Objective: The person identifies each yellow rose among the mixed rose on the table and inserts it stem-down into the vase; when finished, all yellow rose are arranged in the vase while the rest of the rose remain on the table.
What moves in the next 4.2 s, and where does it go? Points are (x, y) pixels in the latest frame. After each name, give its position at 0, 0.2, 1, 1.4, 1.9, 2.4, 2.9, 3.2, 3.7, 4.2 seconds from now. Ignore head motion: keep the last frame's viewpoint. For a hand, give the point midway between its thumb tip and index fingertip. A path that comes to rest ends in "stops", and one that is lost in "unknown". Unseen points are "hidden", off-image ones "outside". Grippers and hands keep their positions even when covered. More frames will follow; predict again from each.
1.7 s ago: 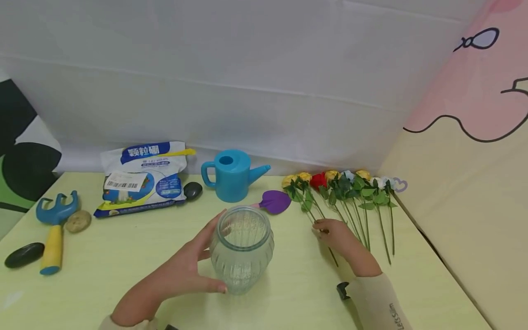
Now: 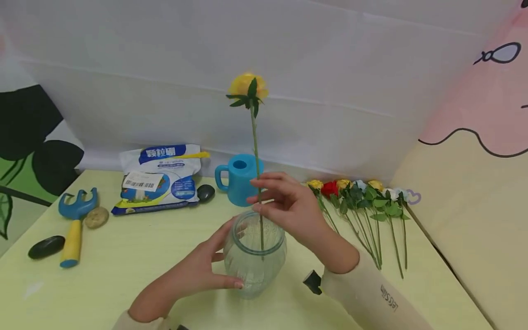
yellow rose: (257, 156) (231, 165) (223, 184) (222, 192) (246, 208) stops
yellow rose: (329, 215) (329, 215) (329, 215) (329, 215) (329, 215) (329, 215) (329, 215) (327, 222) (324, 214) (313, 199)
right hand: (247, 197) (237, 218) (240, 239) (245, 233) (300, 202) (321, 201) (317, 209) (314, 211) (313, 202) (304, 184)

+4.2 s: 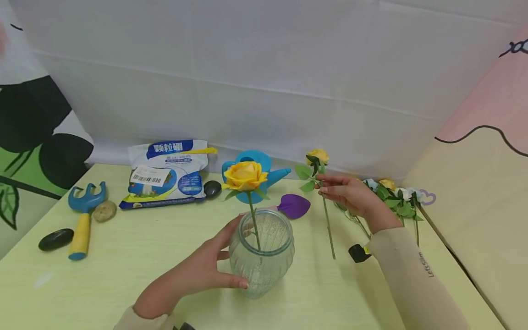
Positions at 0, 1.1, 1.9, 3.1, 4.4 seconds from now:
yellow rose: (324, 202) (306, 172) (271, 191) (288, 225) (288, 225)
yellow rose: (362, 199) (362, 199) (362, 199) (362, 199) (365, 211)
right hand: (312, 183) (296, 169) (257, 219) (352, 198) (358, 208)

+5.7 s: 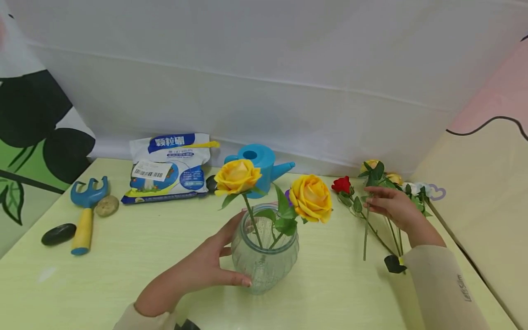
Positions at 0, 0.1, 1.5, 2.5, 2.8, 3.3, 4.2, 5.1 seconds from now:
yellow rose: (369, 200) (368, 197) (348, 191) (306, 207) (303, 215) stops
yellow rose: (395, 186) (395, 186) (395, 186) (395, 186) (395, 186) (395, 186) (397, 213) (403, 211)
right hand: (356, 194) (357, 189) (308, 209) (281, 240) (319, 235) (371, 193) (385, 214) (388, 216)

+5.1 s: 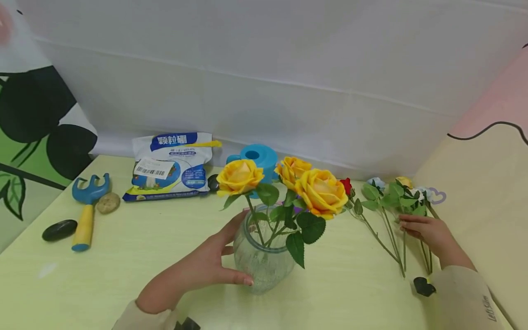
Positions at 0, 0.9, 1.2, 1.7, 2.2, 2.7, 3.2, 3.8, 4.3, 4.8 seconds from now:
yellow rose: (404, 214) (426, 196) (410, 200) (393, 167) (391, 236) (398, 216) (400, 218) (337, 168) (334, 190) (317, 189)
left hand: (244, 239) (244, 238) (244, 238) (245, 239) (247, 245) (248, 249) stops
right hand: (389, 219) (394, 204) (367, 215) (330, 195) (311, 249) (330, 237) (324, 238) (282, 208) (276, 224) (272, 226)

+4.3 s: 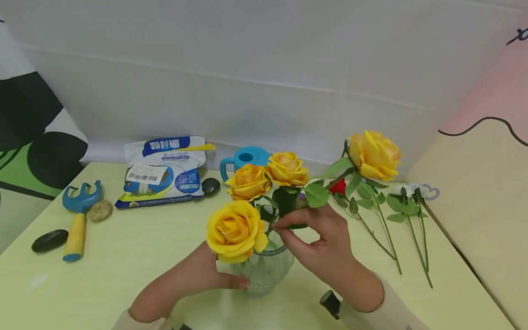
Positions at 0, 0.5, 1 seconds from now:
yellow rose: (326, 190) (310, 189) (306, 197)
right hand: (269, 226) (266, 228) (287, 241)

